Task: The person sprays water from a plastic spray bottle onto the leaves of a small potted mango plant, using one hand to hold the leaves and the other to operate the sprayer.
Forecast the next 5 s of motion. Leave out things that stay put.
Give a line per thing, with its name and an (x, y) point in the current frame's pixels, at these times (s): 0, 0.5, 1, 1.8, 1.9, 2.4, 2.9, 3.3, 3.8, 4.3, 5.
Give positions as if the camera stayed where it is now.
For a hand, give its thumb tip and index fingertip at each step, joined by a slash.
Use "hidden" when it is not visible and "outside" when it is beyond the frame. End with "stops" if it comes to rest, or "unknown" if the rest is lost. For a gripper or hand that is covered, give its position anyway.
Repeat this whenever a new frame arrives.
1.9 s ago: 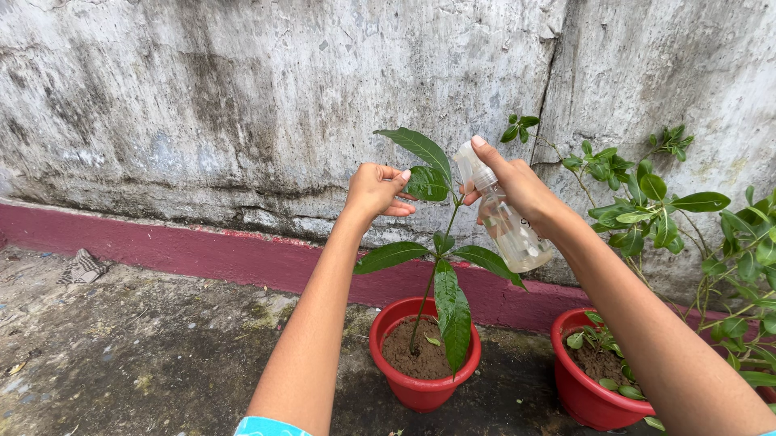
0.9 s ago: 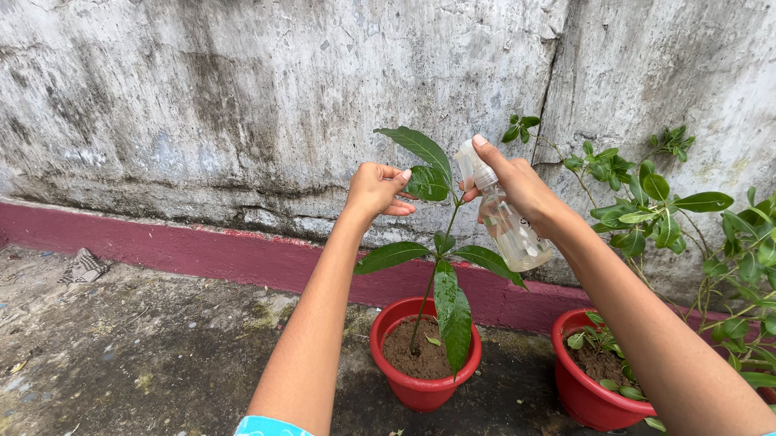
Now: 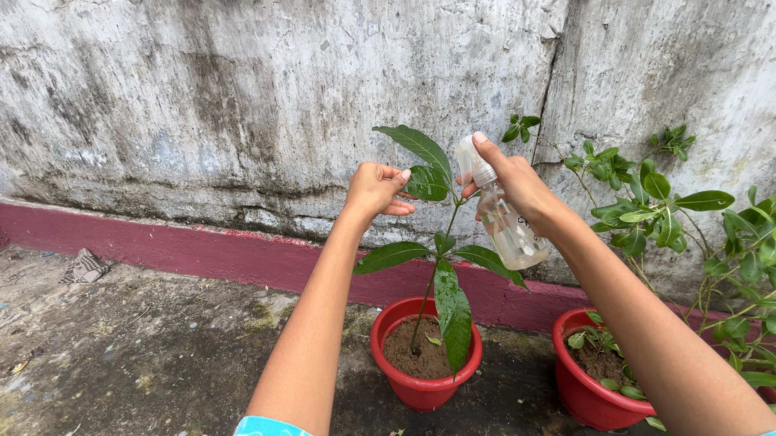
clear plastic spray bottle: (502, 214) (496, 212) (496, 208) (494, 212) (493, 212) (487, 215) (486, 215) (487, 213) (491, 217) (498, 221) (499, 215)
right hand: (481, 137)/(465, 185) (481, 132)/(465, 187) (486, 126)/(466, 181) (478, 129)/(458, 185) (477, 129)/(462, 188) (464, 134)/(451, 190) (465, 134)/(448, 188) (464, 134)/(451, 185) (463, 143)/(455, 195) (463, 151)/(460, 204) (469, 146)/(467, 196)

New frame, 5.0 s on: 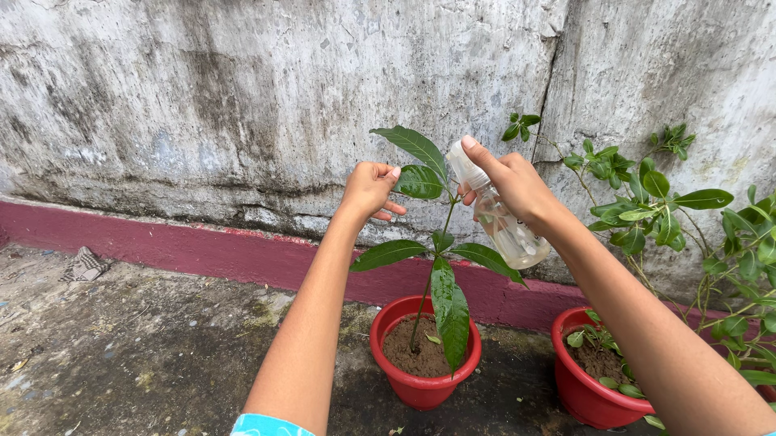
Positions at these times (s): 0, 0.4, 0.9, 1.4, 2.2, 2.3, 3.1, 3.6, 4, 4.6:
clear plastic spray bottle: (500, 214) (500, 214) (506, 213) (514, 220) (527, 218) (523, 219) (515, 222) (513, 221) (509, 224) (503, 224)
left hand: (398, 169)/(400, 176) (397, 170)/(400, 175) (397, 170)/(400, 177) (395, 170)/(396, 175) (412, 172)/(408, 176) (422, 179)/(415, 182) (435, 202)/(434, 195) (439, 207)/(436, 200) stops
right hand: (470, 145)/(467, 195) (469, 145)/(461, 188) (478, 143)/(470, 188) (484, 150)/(480, 194) (499, 148)/(493, 190) (497, 149)/(491, 194) (488, 149)/(491, 203) (492, 148)/(488, 202) (482, 153)/(482, 205) (474, 153)/(477, 205)

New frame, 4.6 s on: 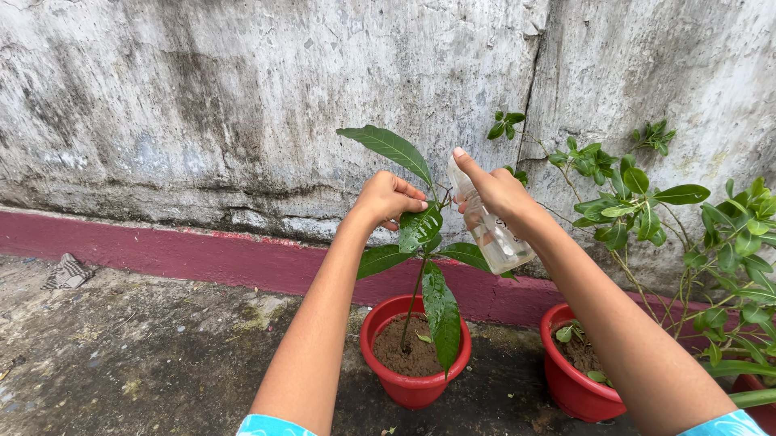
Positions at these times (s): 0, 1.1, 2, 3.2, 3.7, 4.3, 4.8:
clear plastic spray bottle: (489, 222) (498, 216) (514, 212) (493, 211) (491, 219) stops
left hand: (423, 207)/(421, 201) (421, 206)/(419, 200) (423, 204)/(419, 199) (401, 149)/(409, 161) (400, 152)/(412, 155) (393, 154)/(407, 161) (390, 154)/(405, 159)
right hand: (459, 151)/(463, 203) (471, 140)/(472, 199) (488, 136)/(489, 191) (480, 128)/(451, 175) (470, 145)/(455, 196) (467, 156)/(455, 202) (465, 153)/(459, 202)

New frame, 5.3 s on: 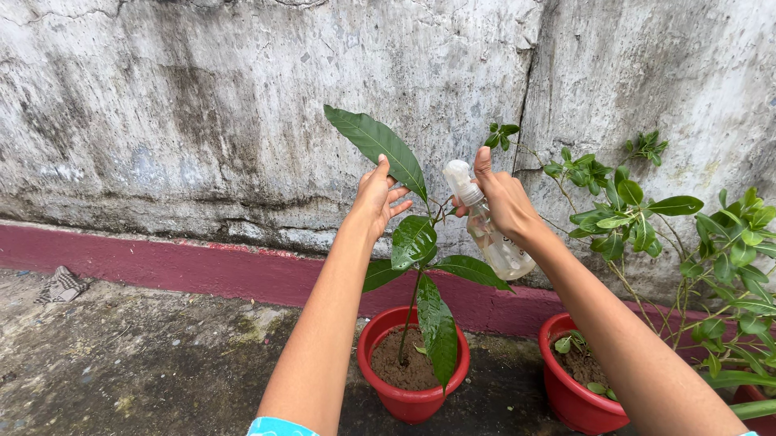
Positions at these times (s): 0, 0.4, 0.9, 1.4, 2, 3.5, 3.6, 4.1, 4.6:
right hand: (489, 153)/(461, 206) (495, 148)/(461, 202) (488, 147)/(464, 201) (490, 149)/(466, 206) (489, 143)/(450, 202) (496, 138)/(455, 191) (496, 138)/(456, 188) (494, 137)/(453, 181) (487, 138)/(448, 186)

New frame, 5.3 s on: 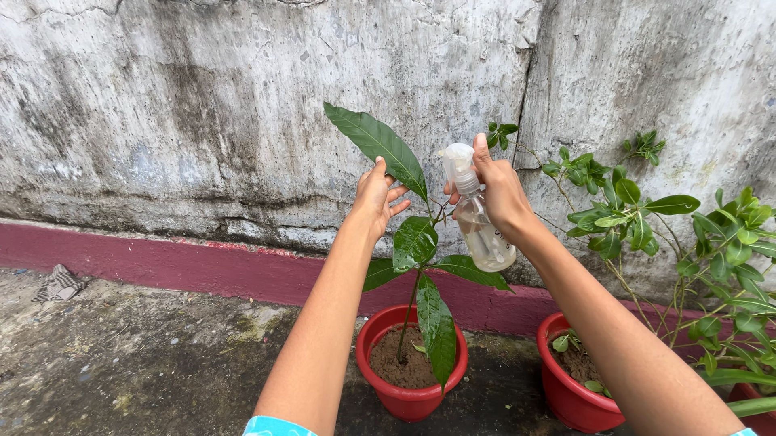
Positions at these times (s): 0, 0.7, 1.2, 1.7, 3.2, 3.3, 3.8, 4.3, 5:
right hand: (483, 138)/(451, 187) (488, 138)/(446, 183) (485, 145)/(457, 188) (487, 146)/(459, 183) (481, 132)/(446, 174) (480, 129)/(444, 171) stops

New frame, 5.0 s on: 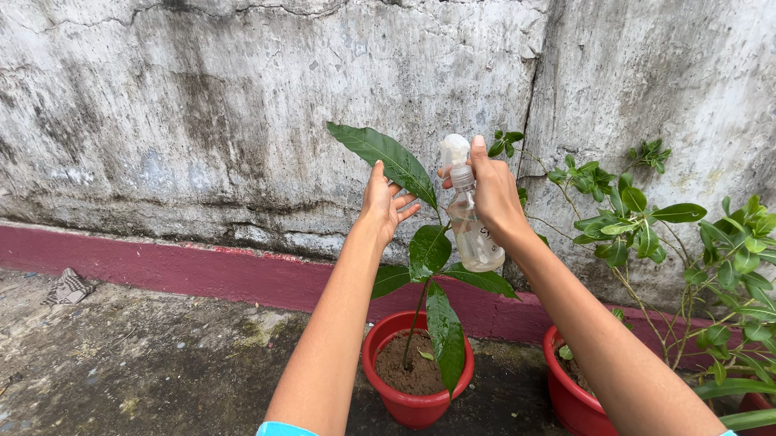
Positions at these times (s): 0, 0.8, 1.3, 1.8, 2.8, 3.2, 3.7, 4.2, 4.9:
left hand: (379, 162)/(401, 169) (375, 162)/(399, 168) (374, 161)/(398, 167) (373, 162)/(395, 168) (370, 162)/(384, 167) (369, 162)/(385, 166) (371, 163)/(386, 167) stops
right hand: (481, 137)/(444, 175) (462, 146)/(432, 192) (461, 144)/(431, 191) (476, 134)/(434, 181) (467, 133)/(433, 184) (464, 133)/(435, 185) (462, 130)/(431, 181) (470, 128)/(433, 172) (480, 125)/(446, 174)

